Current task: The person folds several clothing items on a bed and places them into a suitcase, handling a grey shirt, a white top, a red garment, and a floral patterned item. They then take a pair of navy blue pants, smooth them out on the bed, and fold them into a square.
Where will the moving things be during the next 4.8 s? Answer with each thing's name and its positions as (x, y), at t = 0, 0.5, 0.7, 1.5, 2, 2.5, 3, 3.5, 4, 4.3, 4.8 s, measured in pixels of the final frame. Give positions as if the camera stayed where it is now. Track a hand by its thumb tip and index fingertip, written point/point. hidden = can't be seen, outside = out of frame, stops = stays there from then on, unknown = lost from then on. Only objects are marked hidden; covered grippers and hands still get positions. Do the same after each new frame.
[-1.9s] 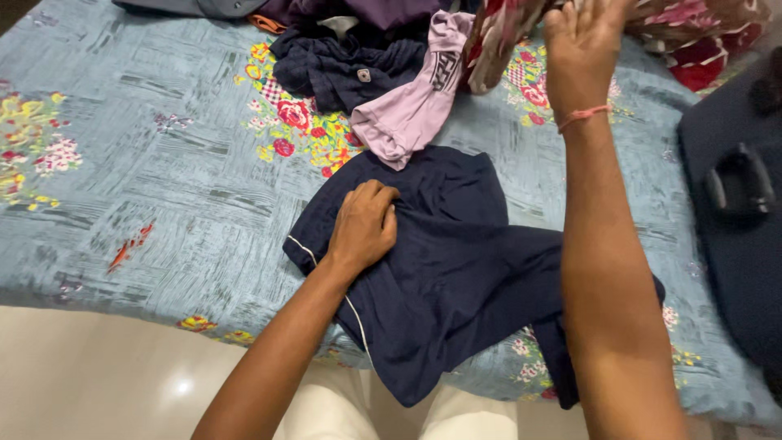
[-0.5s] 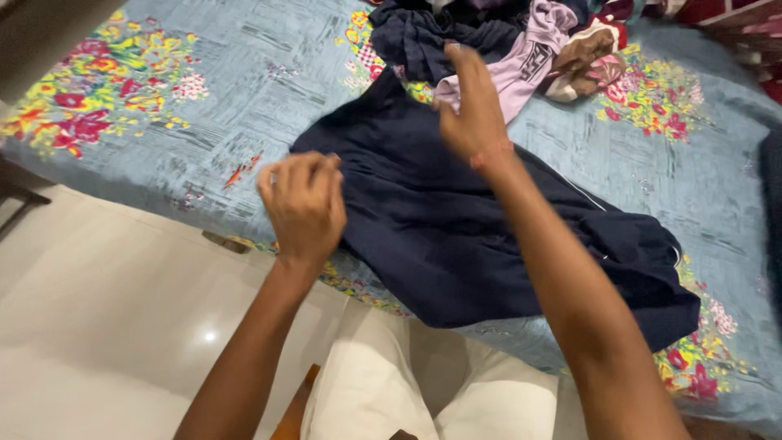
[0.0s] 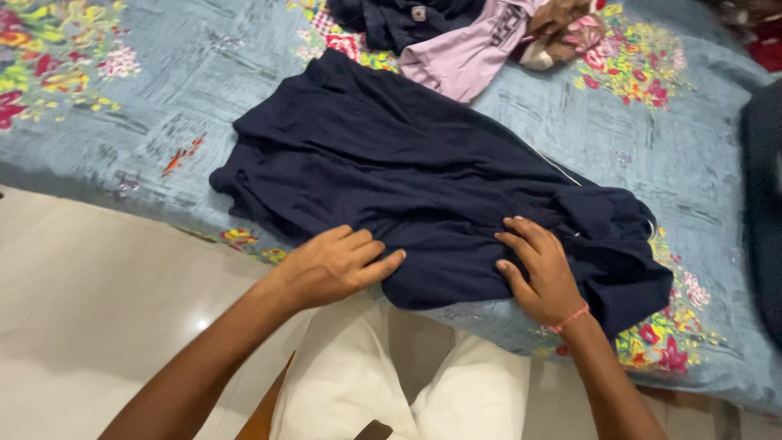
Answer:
navy blue pants with white piping: (440, 202) (457, 190) (445, 181) (448, 155) (456, 171) (434, 172) (449, 177) (440, 192) (447, 195) (449, 193) (454, 195)
left hand: (373, 272)/(403, 252) (418, 159)/(409, 121) (387, 117)/(381, 80) (315, 246)/(334, 199) (293, 233)/(307, 220) (534, 287)/(553, 241) (571, 238)/(588, 219) (541, 279)/(554, 245) (560, 302)/(564, 276) (546, 258)/(564, 243) (541, 293)/(559, 269)
right hand: (501, 264)/(500, 236) (554, 170)/(574, 147) (536, 167)/(546, 162) (494, 270)/(496, 234) (529, 259)/(526, 243) (628, 287)/(658, 263) (627, 298)/(644, 300) outside outside outside (682, 304)/(697, 285)

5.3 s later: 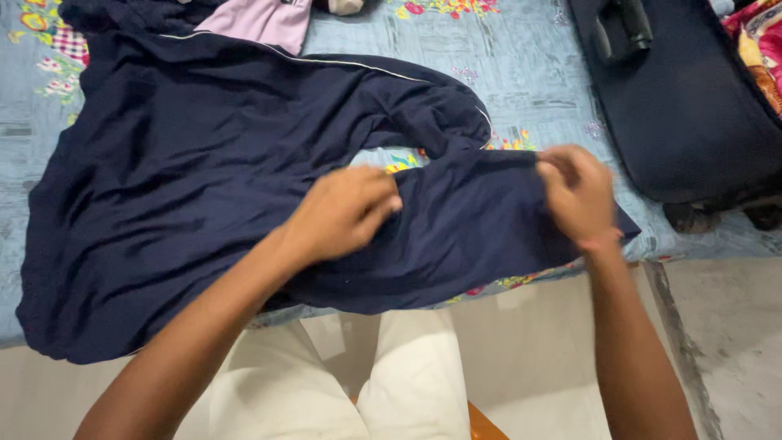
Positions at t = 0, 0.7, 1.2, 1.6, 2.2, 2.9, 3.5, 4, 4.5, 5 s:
navy blue pants with white piping: (287, 189) (282, 182) (285, 179) (296, 196) (319, 196) (307, 222) (308, 235) (320, 244) (314, 239) (317, 236)
left hand: (395, 209)/(387, 203) (368, 136)/(360, 103) (375, 152)/(379, 143) (256, 100)/(260, 58) (143, 91)/(145, 62) (2, 284)/outside (293, 323)/(302, 263) (424, 268)/(456, 240) (442, 266)/(453, 216) (464, 237)/(465, 219)
right hand: (540, 167)/(541, 157) (555, 107)/(633, 81) (495, 136)/(493, 131) (458, 108)/(454, 86) (354, 73)/(358, 54) (412, 219)/(402, 208) (454, 227)/(439, 217) (525, 142)/(518, 125) (567, 206)/(566, 169) (615, 215)/(631, 206)

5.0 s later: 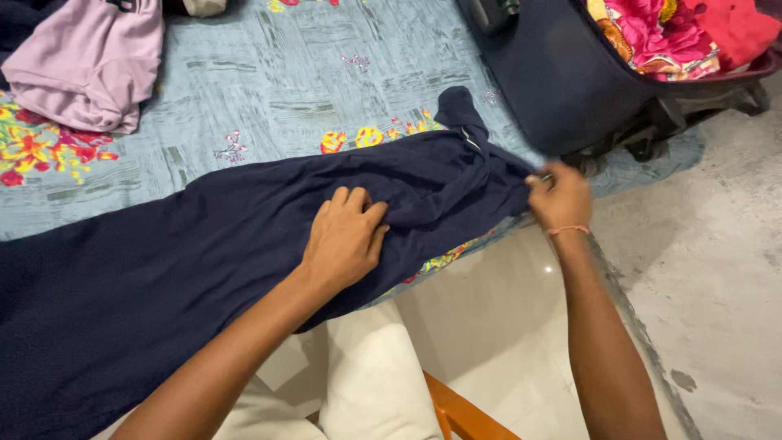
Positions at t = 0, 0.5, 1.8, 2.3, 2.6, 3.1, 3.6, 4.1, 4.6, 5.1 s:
navy blue pants with white piping: (238, 257) (237, 257) (254, 252) (248, 247) (224, 254) (70, 333) outside outside outside (83, 314)
left hand: (386, 229)/(385, 211) (378, 235)/(390, 213) (387, 258)/(401, 232) (388, 263)/(398, 234) (320, 309)/(326, 281) outside outside outside outside (46, 406)/outside
right hand: (534, 176)/(547, 165) (502, 160)/(495, 132) (546, 105)/(556, 88) (611, 134)/(622, 117) (374, 178)/(369, 172) outside outside outside outside (78, 188)/outside

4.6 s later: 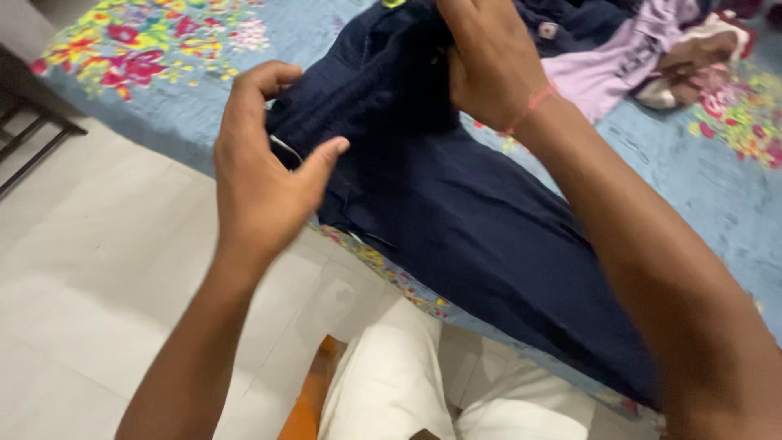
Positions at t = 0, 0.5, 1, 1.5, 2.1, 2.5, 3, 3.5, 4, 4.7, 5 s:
navy blue pants with white piping: (489, 226) (567, 287) (564, 283) (563, 277) (542, 278) (526, 234) (575, 276) (593, 306) (608, 296) (542, 274) (550, 279)
left hand: (339, 142)/(291, 87) (451, 298)/(467, 257) (388, 282)/(403, 260) (424, 295)/(420, 271) (388, 242)/(363, 215) (329, 162)/(297, 152) (504, 330)/(531, 299) (455, 279)/(441, 225) (450, 279)/(436, 237) (647, 378)/(672, 346) (651, 394)/(667, 362)
right hand: (464, 44)/outside (552, 192)/(540, 157) (497, 210)/(470, 156) (541, 164)/(518, 127) (434, 141)/(430, 126) (428, 40)/(422, 33) (587, 217)/(576, 203) (484, 179)/(485, 143) (593, 180)/(599, 171) (754, 397)/(767, 392) (696, 412)/(730, 397)

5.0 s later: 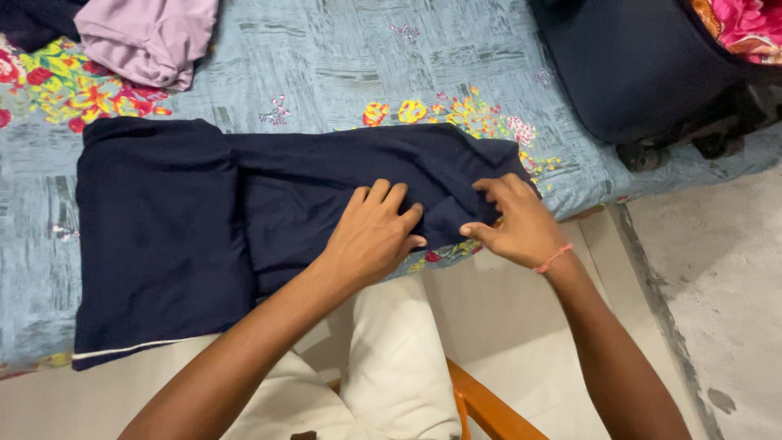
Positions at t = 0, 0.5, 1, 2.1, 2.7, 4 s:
navy blue pants with white piping: (281, 220) (279, 211) (287, 212) (298, 208) (260, 212) (215, 225)
left hand: (422, 246)/(419, 209) (445, 188)/(439, 149) (433, 175)/(425, 143) (433, 169)/(419, 148) (395, 131)/(378, 105) (296, 268)/(278, 218)
right hand: (470, 225)/(483, 194) (526, 148)/(538, 145) (519, 156)/(530, 157) (506, 157)/(516, 149) (464, 143)/(469, 122) (333, 152)/(333, 139)

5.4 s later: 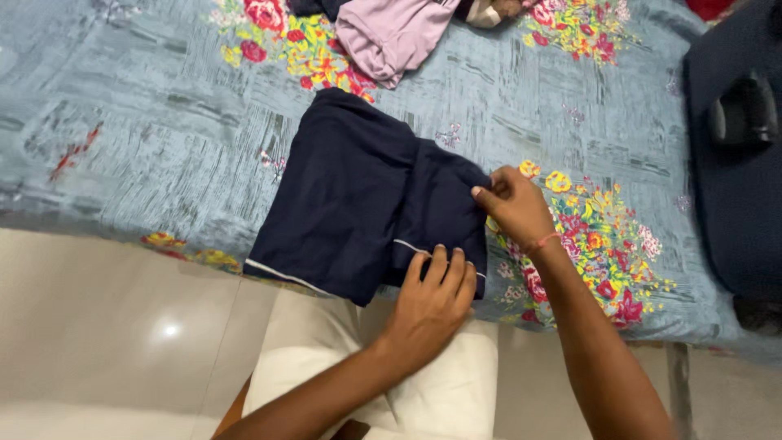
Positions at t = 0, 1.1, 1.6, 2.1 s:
navy blue pants with white piping: (373, 208) (346, 221) (343, 204) (282, 186)
left hand: (470, 305)/(470, 265) (282, 262)/(280, 225) (323, 244)/(296, 219) (234, 203)/(210, 180)
right hand: (473, 188)/(486, 182) (304, 185)/(289, 142) (386, 176)/(396, 146) (320, 169)/(357, 110)

